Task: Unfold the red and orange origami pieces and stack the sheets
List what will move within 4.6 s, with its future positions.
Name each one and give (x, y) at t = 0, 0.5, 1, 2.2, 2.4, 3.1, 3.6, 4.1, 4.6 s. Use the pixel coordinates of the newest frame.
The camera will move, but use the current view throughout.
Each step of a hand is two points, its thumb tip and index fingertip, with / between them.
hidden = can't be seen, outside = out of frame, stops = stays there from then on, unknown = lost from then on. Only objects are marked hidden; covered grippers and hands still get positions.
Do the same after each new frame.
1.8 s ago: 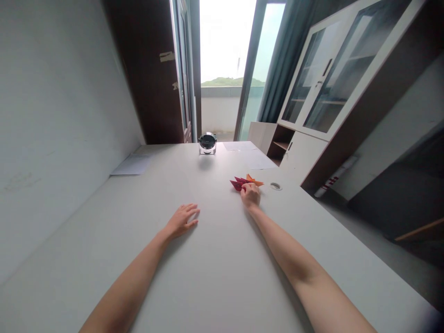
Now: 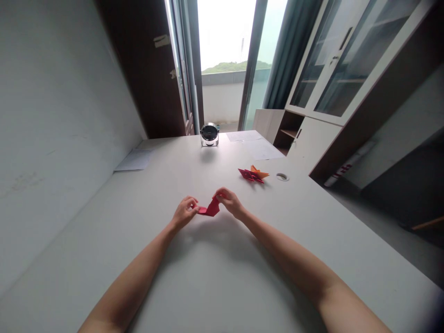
left hand: (200, 207)/(196, 211) (197, 202)/(193, 208) (198, 201)/(195, 208) (203, 208)/(205, 205) (204, 207)/(206, 205) (201, 204)/(199, 208) (199, 203)/(194, 207) (205, 211)/(202, 208) (198, 208)/(198, 206)
right hand: (216, 196)/(216, 196) (216, 197)/(213, 203) (210, 209)/(207, 199) (217, 198)/(216, 198) stops

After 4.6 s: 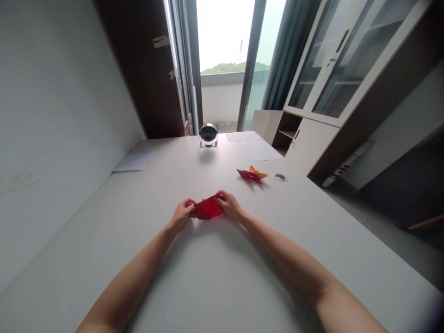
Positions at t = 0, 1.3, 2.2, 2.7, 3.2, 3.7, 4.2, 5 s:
red origami paper: (208, 208) (210, 203) (210, 199) (207, 202) (204, 203) (202, 201) (206, 206) (213, 204)
left hand: (197, 208)/(196, 206) (202, 208)/(197, 205) (198, 203)/(198, 202) (191, 200)/(190, 204) (183, 195)/(183, 198) (189, 199)/(190, 197) (191, 200)/(192, 202) (197, 204)/(198, 202)
right hand: (217, 199)/(216, 200) (222, 192)/(222, 193) (225, 189)/(225, 190) (223, 190)/(223, 191) (222, 192)/(222, 194) (219, 192)/(218, 197) (218, 198)/(212, 195) (225, 189)/(225, 191)

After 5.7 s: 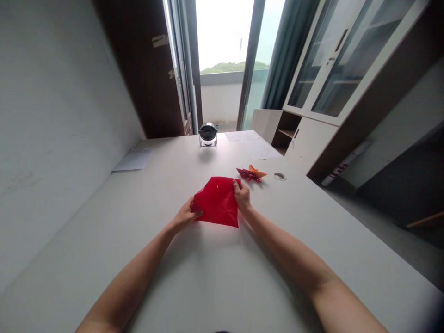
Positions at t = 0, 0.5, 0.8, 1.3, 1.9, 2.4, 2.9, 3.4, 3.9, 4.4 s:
red origami paper: (217, 201) (217, 195) (218, 202) (219, 205) (214, 209) (173, 192) (160, 187) stops
left hand: (204, 212)/(204, 197) (191, 197)/(190, 203) (194, 200)/(192, 204) (201, 207)/(203, 207) (196, 207)/(200, 197) (163, 194)/(160, 189) (184, 201)/(187, 194) (167, 198)/(173, 194) (194, 206)/(200, 206) (192, 207)/(199, 207)
right hand: (235, 182)/(232, 186) (239, 180)/(236, 184) (234, 182)/(231, 187) (230, 185)/(229, 191) (227, 187)/(228, 194) (232, 184)/(229, 190) (239, 181)/(237, 183) (248, 178)/(247, 176) (249, 179)/(249, 177) (252, 177)/(250, 176)

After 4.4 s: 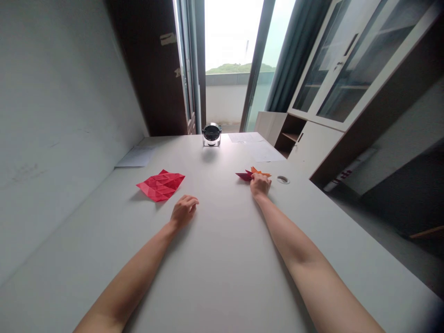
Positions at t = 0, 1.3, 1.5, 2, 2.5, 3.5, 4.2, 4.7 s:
red origami paper: (250, 178) (202, 196) (202, 197) (199, 198) (199, 195) (206, 200) (201, 203) (202, 206)
left hand: (194, 206)/(201, 206) (196, 203)/(197, 203) (195, 202)/(196, 203) (186, 194)/(186, 198) (181, 193)/(180, 200) (206, 204)/(205, 207) (202, 205)/(199, 207) (202, 204)/(201, 203)
right hand: (255, 179)/(253, 178) (210, 196)/(208, 198) (212, 198)/(211, 201) (212, 200)/(210, 202) (217, 194)/(215, 195) (214, 194)/(214, 194) (207, 203)/(202, 199) (207, 202)/(204, 204)

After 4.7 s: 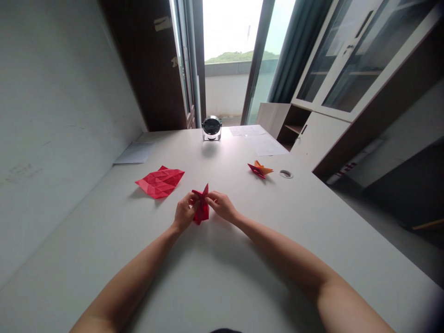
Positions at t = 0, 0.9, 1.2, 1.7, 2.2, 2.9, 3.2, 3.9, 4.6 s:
red origami paper: (201, 205) (202, 191) (206, 199) (208, 199) (211, 195) (215, 200) (214, 201) (206, 201) (204, 200)
left hand: (202, 202)/(201, 201) (192, 195)/(190, 191) (193, 194)/(194, 196) (205, 206)/(200, 209) (202, 204)/(197, 193) (195, 201)/(190, 188) (197, 199)/(194, 192) (201, 199)/(202, 198) (201, 200)/(203, 199)
right hand: (207, 199)/(204, 201) (217, 189)/(216, 190) (216, 190)/(216, 191) (219, 190)/(216, 192) (222, 189)/(217, 186) (223, 187)/(221, 184) (221, 188)/(219, 186) (220, 187)/(218, 187) (217, 191)/(216, 192)

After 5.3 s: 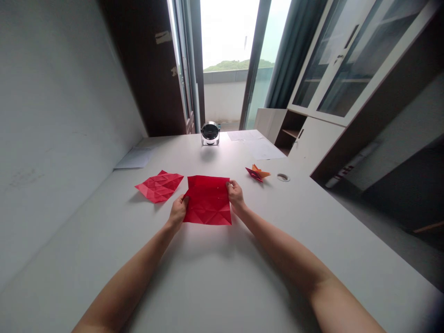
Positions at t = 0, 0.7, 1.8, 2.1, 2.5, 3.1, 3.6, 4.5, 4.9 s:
red origami paper: (208, 200) (166, 178) (162, 186) stops
dark red origami piece: (254, 174) (254, 174) (254, 174) (254, 174) (254, 174) (250, 175) (247, 176) (227, 186) (215, 194)
orange origami piece: (260, 172) (260, 172) (260, 172) (260, 172) (260, 172) (260, 172) (255, 171) (231, 181) (219, 189)
left hand: (190, 196)/(193, 196) (158, 189)/(157, 189) (143, 192)/(139, 191) (160, 193)/(161, 193) (172, 198)/(173, 199) (175, 199)/(177, 200) (177, 199)/(179, 200) (194, 203)/(197, 204) (194, 196)/(195, 196)
right hand: (227, 183)/(226, 185) (222, 186)/(221, 190) (220, 189)/(218, 192) (225, 186)/(224, 189) (257, 174)/(258, 173) (258, 181)/(256, 182) (256, 175)/(263, 169) (233, 185)/(233, 184) (223, 192)/(221, 189)

